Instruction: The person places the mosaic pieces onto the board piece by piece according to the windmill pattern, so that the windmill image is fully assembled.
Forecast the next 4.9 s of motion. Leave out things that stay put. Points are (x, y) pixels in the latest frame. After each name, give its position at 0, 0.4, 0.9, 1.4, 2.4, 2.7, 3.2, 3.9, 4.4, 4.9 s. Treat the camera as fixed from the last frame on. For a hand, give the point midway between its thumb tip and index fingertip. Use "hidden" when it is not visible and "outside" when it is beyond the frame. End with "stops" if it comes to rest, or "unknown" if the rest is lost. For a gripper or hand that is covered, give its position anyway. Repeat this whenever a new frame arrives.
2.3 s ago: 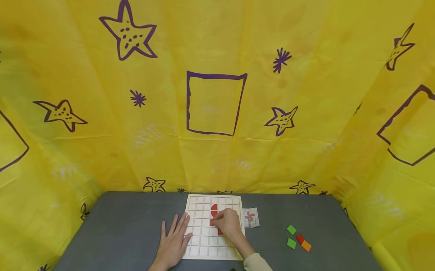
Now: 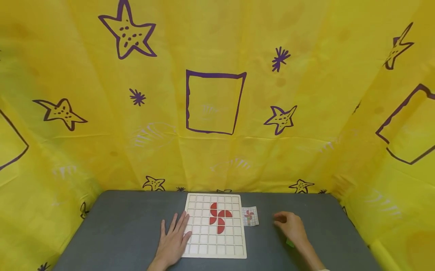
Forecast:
red quarter-circle tile: hidden hidden hidden (301, 233) (301, 227) (300, 220) (291, 213) (280, 208) (271, 209) (265, 207)
right hand: (273, 222) (284, 226) (294, 235) (299, 238) (298, 232) (295, 225) (285, 217) (276, 212) (267, 211) (260, 210)

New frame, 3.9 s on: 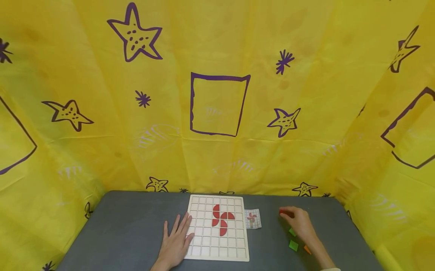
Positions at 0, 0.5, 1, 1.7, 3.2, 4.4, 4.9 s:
red quarter-circle tile: (283, 211) (275, 211) (268, 210) (251, 213) (213, 219) (208, 222) (208, 222)
right hand: (279, 214) (270, 213) (263, 213) (249, 213) (211, 220) (205, 222) (204, 221)

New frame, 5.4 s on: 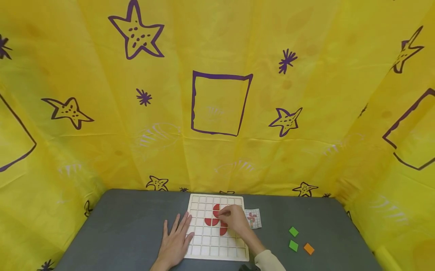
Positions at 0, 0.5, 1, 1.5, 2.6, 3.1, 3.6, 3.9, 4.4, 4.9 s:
green square tile: (294, 231) (294, 231) (294, 231) hidden (293, 231) (293, 231) (292, 232) (292, 234) (290, 231) (281, 227)
right hand: (215, 219) (230, 217) (248, 219) (264, 221) (289, 233) (289, 235) (288, 235) (289, 235) (289, 231) (280, 226)

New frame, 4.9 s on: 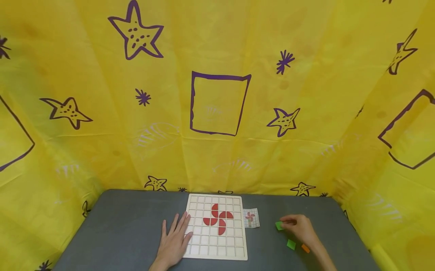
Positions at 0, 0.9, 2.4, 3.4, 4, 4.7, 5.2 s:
green square tile: (279, 226) (262, 223) (228, 231) (213, 231) stops
right hand: (278, 226) (261, 223) (226, 230) (213, 231) (213, 231) (224, 224) (245, 221)

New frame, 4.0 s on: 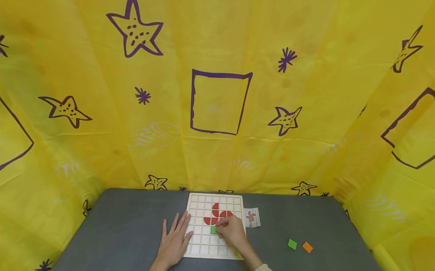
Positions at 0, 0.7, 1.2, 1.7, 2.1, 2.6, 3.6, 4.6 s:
right hand: (213, 231) (225, 224) (246, 221) (259, 223) (273, 227) (287, 234) (303, 250) (304, 247)

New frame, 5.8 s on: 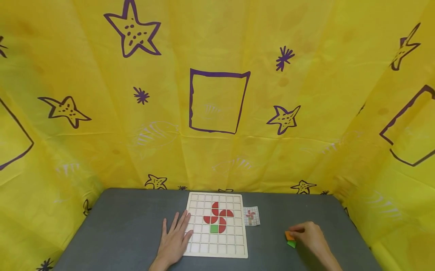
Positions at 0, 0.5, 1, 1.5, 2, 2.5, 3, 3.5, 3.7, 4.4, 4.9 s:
orange square tile: (290, 236) (279, 236) (267, 231) (255, 230) (241, 234) (223, 237) (214, 237) stops
right hand: (289, 236) (277, 236) (266, 230) (254, 230) (239, 234) (221, 237) (212, 238) (212, 239) (212, 239) (237, 233) (262, 234)

